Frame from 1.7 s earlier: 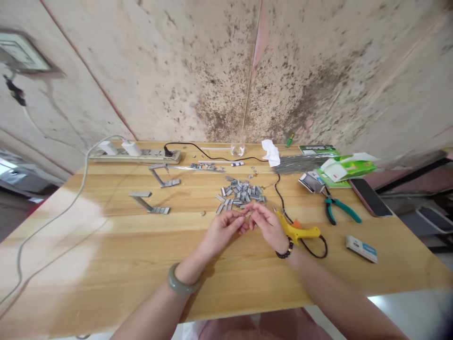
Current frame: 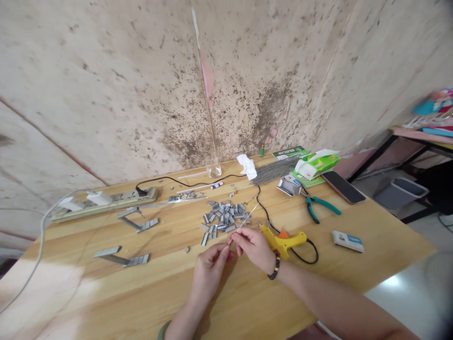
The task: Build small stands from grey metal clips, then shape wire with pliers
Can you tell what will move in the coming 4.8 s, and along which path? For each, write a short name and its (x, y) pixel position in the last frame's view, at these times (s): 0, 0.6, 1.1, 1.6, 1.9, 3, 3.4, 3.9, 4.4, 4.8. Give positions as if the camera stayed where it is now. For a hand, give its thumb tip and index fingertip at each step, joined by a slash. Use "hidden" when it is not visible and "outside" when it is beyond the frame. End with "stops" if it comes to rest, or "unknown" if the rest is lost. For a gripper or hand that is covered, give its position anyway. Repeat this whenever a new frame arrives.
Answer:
thin silver wire: (243, 224) (231, 242) (227, 255) (228, 258) (228, 258) (225, 250) (222, 252) (222, 249) (229, 246) (238, 227)
left hand: (231, 248)/(235, 251) (232, 249)/(234, 251) (230, 250)/(234, 254) (232, 251)/(232, 257) (233, 251)/(232, 258) (229, 245)/(228, 254) (222, 244)/(222, 250) (221, 244)/(222, 247) (224, 246)/(226, 255) (234, 252)/(237, 260)
right hand: (233, 234)/(230, 242) (234, 232)/(229, 236) (230, 240)/(228, 247) (230, 239)/(229, 247) (230, 240)/(230, 249) (231, 250)/(222, 250) (225, 275)/(219, 244) (225, 264)/(221, 240) (233, 243)/(225, 244) (231, 240)/(228, 247)

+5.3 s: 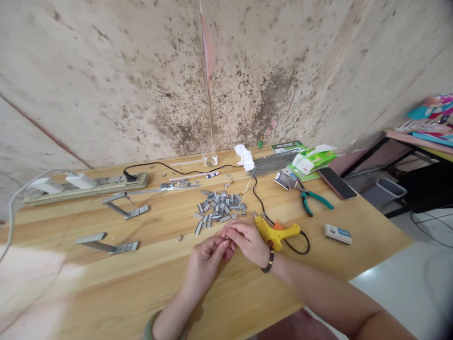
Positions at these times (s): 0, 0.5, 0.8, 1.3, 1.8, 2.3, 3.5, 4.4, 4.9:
teal-handled needle-nose pliers: (309, 197) (309, 197) (309, 197) (309, 197) (309, 197) (309, 197) (323, 200) (259, 271) (254, 271)
thin silver wire: (239, 205) (239, 201) (238, 200) (236, 210) (228, 212) (222, 204) (227, 208) (236, 259) (237, 267)
left hand: (229, 242)/(232, 251) (226, 243)/(229, 247) (226, 244)/(228, 247) (228, 242)/(228, 238) (226, 238)/(228, 239) (216, 231)/(219, 232) (221, 234)/(221, 232) (236, 272)/(237, 271) (238, 273)/(240, 276)
right hand: (227, 230)/(222, 238) (228, 227)/(221, 232) (228, 227)/(223, 235) (228, 227)/(222, 234) (234, 218)/(227, 210) (262, 217)/(253, 205) (323, 204)/(322, 197) (267, 298)/(252, 279) (256, 294)/(245, 273)

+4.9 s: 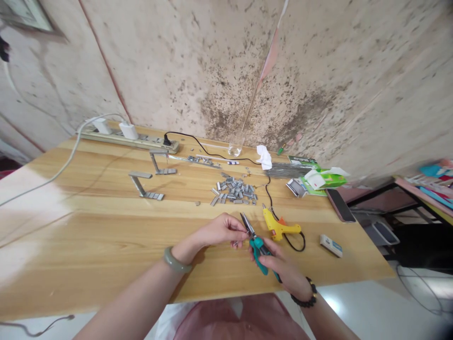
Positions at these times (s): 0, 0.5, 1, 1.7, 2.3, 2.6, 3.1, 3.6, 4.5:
teal-handled needle-nose pliers: (258, 245) (257, 246) (257, 243) (256, 221) (246, 215) (242, 223) stops
thin silver wire: (248, 234) (248, 236) (248, 234) (239, 216) (218, 191) (219, 192) stops
left hand: (249, 237)/(248, 243) (248, 239)/(247, 243) (248, 237)/(247, 242) (241, 218)/(238, 222) (218, 189)/(217, 193) (218, 189)/(216, 194) (222, 192)/(221, 197) stops
right hand: (259, 259)/(250, 243) (258, 263)/(251, 246) (257, 261)/(250, 246) (258, 234)/(251, 222) (251, 224)/(239, 217) (249, 237)/(236, 229) stops

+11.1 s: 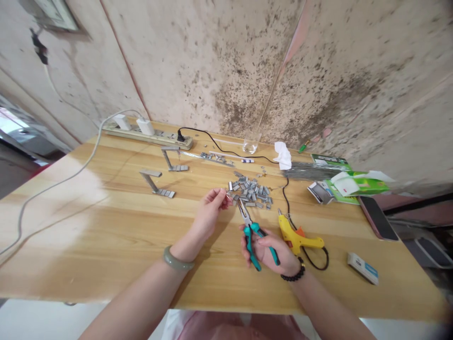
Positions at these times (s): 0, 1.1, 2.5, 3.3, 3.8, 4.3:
thin silver wire: (229, 195) (241, 199) stops
left hand: (226, 190)/(228, 196) (238, 205)/(238, 192) (239, 204)/(239, 202) (239, 206)/(242, 205) stops

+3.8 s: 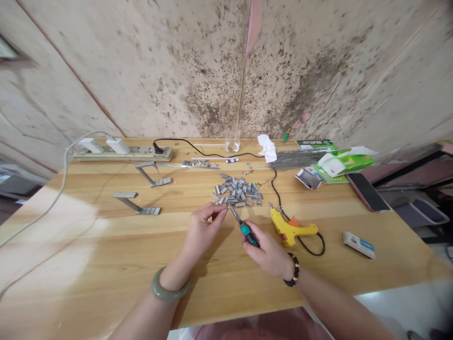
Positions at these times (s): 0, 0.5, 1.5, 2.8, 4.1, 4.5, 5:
left hand: (225, 211)/(228, 212) (226, 211)/(229, 211) (223, 206)/(224, 206) (228, 210)/(230, 207) (227, 210)/(229, 207) (226, 210)/(228, 207) (221, 205)/(223, 204)

